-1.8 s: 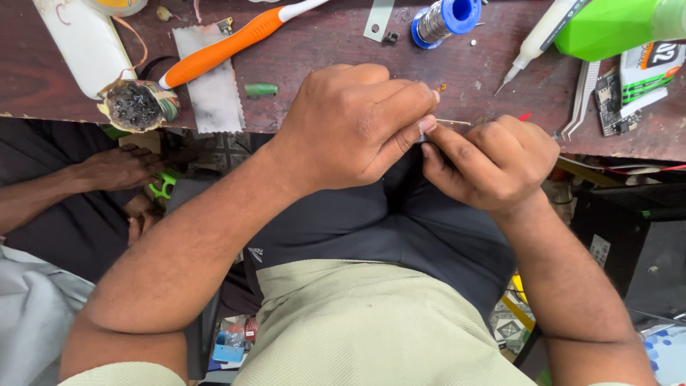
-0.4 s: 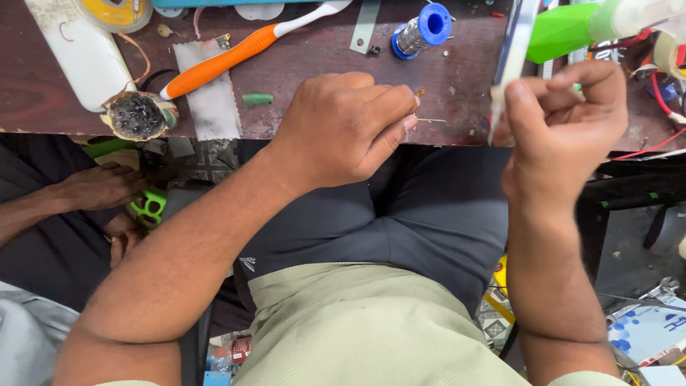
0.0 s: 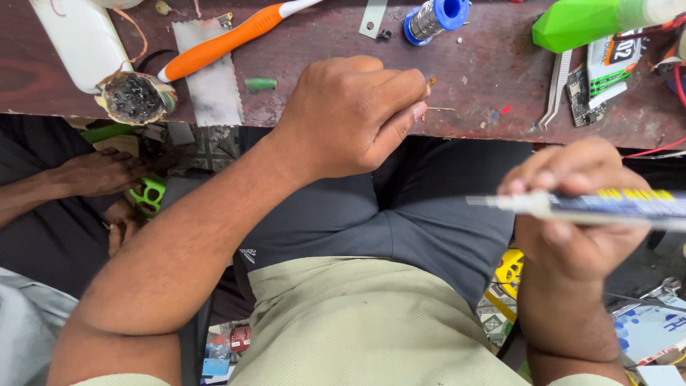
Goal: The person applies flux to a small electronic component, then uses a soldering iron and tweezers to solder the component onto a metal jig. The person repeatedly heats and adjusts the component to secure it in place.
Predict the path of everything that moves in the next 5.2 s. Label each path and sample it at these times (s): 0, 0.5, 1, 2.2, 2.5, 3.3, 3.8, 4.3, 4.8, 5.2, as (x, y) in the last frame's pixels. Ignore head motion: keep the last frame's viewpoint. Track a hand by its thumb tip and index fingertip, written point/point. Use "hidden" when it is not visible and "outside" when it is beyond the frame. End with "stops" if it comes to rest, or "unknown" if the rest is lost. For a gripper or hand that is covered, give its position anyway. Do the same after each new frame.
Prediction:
flux syringe: (600, 207) (520, 165) (523, 139) (530, 124) (532, 125) (611, 110) outside outside stops
thin straight gold component strip: (439, 108) (427, 123) (440, 99) (446, 81) (448, 80) (454, 75) (476, 78) (470, 92) (477, 85) (516, 89)
left hand: (418, 108)/(408, 99) (407, 122)/(393, 112) (420, 102)/(403, 96) (427, 81)/(409, 80) (429, 82)/(417, 77) (431, 81)/(429, 65) (450, 78)/(458, 63) (451, 91)/(440, 87) (465, 90)/(457, 79) (459, 63)/(462, 51)
right hand: (549, 218)/(572, 166) (442, 145)/(459, 126) (453, 125)/(471, 107) (456, 111)/(479, 93) (459, 110)/(483, 92) (524, 104)/(556, 71) (550, 40)/(604, 4) (475, 105)/(492, 90) (487, 94)/(503, 87) (527, 108)/(543, 98)

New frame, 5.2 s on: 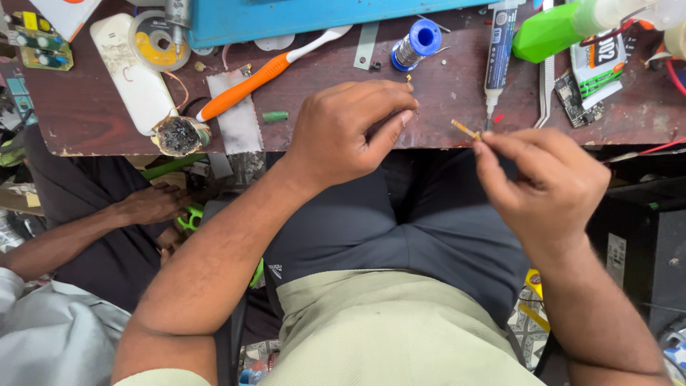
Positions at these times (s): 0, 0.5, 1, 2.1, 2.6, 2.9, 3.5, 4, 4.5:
flux syringe: (501, 45) (501, 45) (501, 45) (568, 117) (563, 136) (532, 139) (529, 148) (527, 141) (520, 140)
thin straight gold component strip: (465, 130) (448, 136) (448, 132) (429, 151) (432, 151) (434, 147) (430, 145) (426, 146) (423, 145)
left hand: (407, 116)/(407, 106) (408, 119)/(411, 111) (427, 140)/(439, 124) (407, 150)/(422, 134) (419, 143)/(421, 133) (416, 137)/(418, 130) (415, 134)/(416, 127) (408, 136)/(410, 128) (411, 135)/(415, 125)
right hand: (478, 145)/(489, 136) (461, 148)/(471, 146) (452, 150)/(464, 149) (523, 143)/(539, 124) (512, 151)/(599, 121) (501, 144)/(618, 121) (483, 148)/(607, 132) (483, 146)/(570, 125) (478, 148)/(577, 122)

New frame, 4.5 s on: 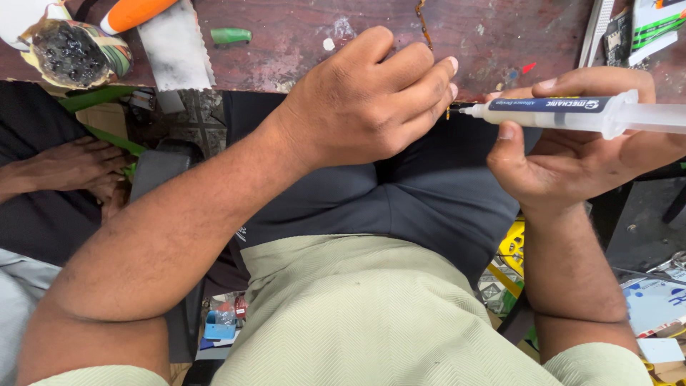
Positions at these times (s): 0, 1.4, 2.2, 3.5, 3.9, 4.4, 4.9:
flux syringe: (573, 114) (571, 122) (559, 120) (565, 141) (558, 147) (556, 155) (581, 147)
left hand: (433, 96)/(440, 81) (429, 96)/(433, 83) (421, 96)/(428, 81) (425, 99)/(432, 87) stops
right hand: (508, 117)/outside (503, 116)/(548, 96) (501, 123)/(506, 119) (499, 130)/(505, 117) (497, 130)/(504, 121) (492, 133)/(544, 111) (509, 137)/(538, 108)

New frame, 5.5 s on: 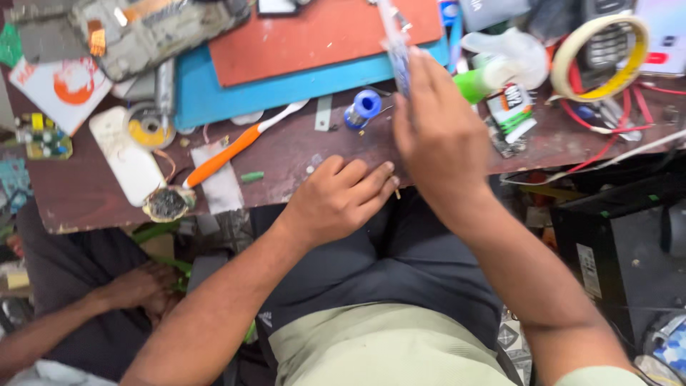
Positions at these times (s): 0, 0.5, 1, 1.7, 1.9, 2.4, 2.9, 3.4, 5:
flux syringe: (397, 54) (439, 68) stops
blue solder wire spool: (362, 109) (362, 109) (362, 109) (362, 109) (362, 109) (408, 143) (395, 159) stops
thin straight gold component strip: (398, 192) (383, 193) (394, 186) (396, 178) (395, 178) (396, 178) (399, 190) (389, 190) (394, 185)
left hand: (380, 194)/(390, 179) (373, 199)/(390, 181) (385, 195)/(395, 182) (378, 190)/(383, 181) (376, 194)/(381, 184) (371, 195)/(384, 182) (371, 195)/(390, 181) (372, 196)/(388, 187) (342, 164)/(328, 164)
right hand: (401, 95)/(417, 53) (408, 160)/(416, 133) (426, 185)/(431, 181) (433, 154)/(439, 153) (395, 146)/(403, 110) (413, 151)/(416, 114) (399, 178)/(395, 135) (568, 126)/(567, 119) unknown

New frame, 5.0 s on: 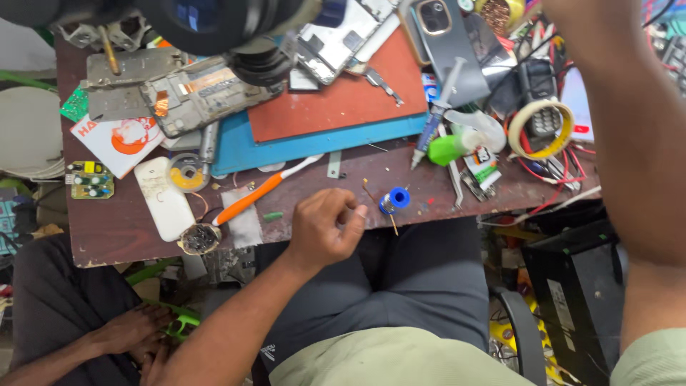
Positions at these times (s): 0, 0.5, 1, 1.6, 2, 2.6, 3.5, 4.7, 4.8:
curved metal tweezers: (456, 180) (456, 180) (456, 180) (456, 180) (456, 180) (482, 185) (540, 234) (507, 235) (498, 236)
black soldering iron: hidden (672, 286) (351, 313) (410, 291) (389, 271) (387, 285) (395, 275) (385, 327) (387, 333)
left hand: (361, 209)/(350, 209) (455, 307)/(450, 295) (408, 344)/(420, 335) (410, 305)/(404, 286) (385, 284)/(377, 275) (373, 286)/(364, 280) (402, 292)/(414, 295) (384, 342)/(393, 338) (387, 347)/(395, 346)

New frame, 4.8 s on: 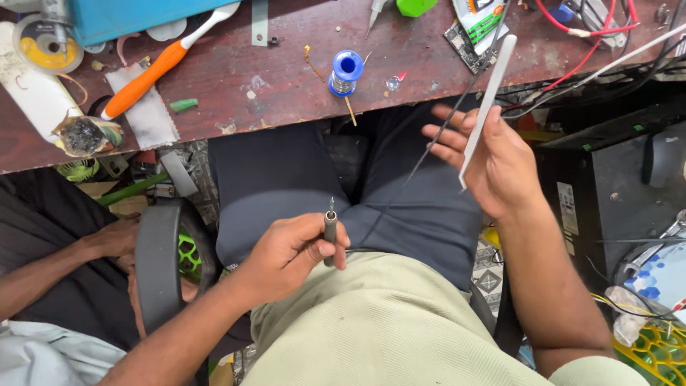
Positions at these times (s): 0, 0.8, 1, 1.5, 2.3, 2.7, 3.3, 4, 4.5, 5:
blue solder wire spool: (345, 73) (345, 73) (345, 73) (345, 73) (345, 73) (345, 73) (345, 73) (368, 84) (354, 81) (366, 75)
curved metal tweezers: (486, 109) (475, 131) (516, 129) (475, 97) (446, 104) (436, 104) (445, 48) (429, 95) (408, 98) (421, 98)
black soldering iron: (330, 227) (332, 161) (325, 145) (320, 140) stops
left hand: (330, 243)/(339, 241) (326, 177)/(317, 168) (320, 163)/(306, 159) (310, 157)/(302, 151) (311, 153)/(304, 146) (311, 150)/(303, 146) (308, 151)/(300, 151) stops
right hand: (504, 109)/(473, 125) (480, 140)/(456, 152) (522, 142)/(498, 149) (509, 109)/(520, 83) (434, 112)/(462, 103) (432, 113)/(449, 102) (434, 99)/(455, 79) (386, 99)/(421, 80) (373, 103)/(401, 85) (386, 97)/(415, 82)

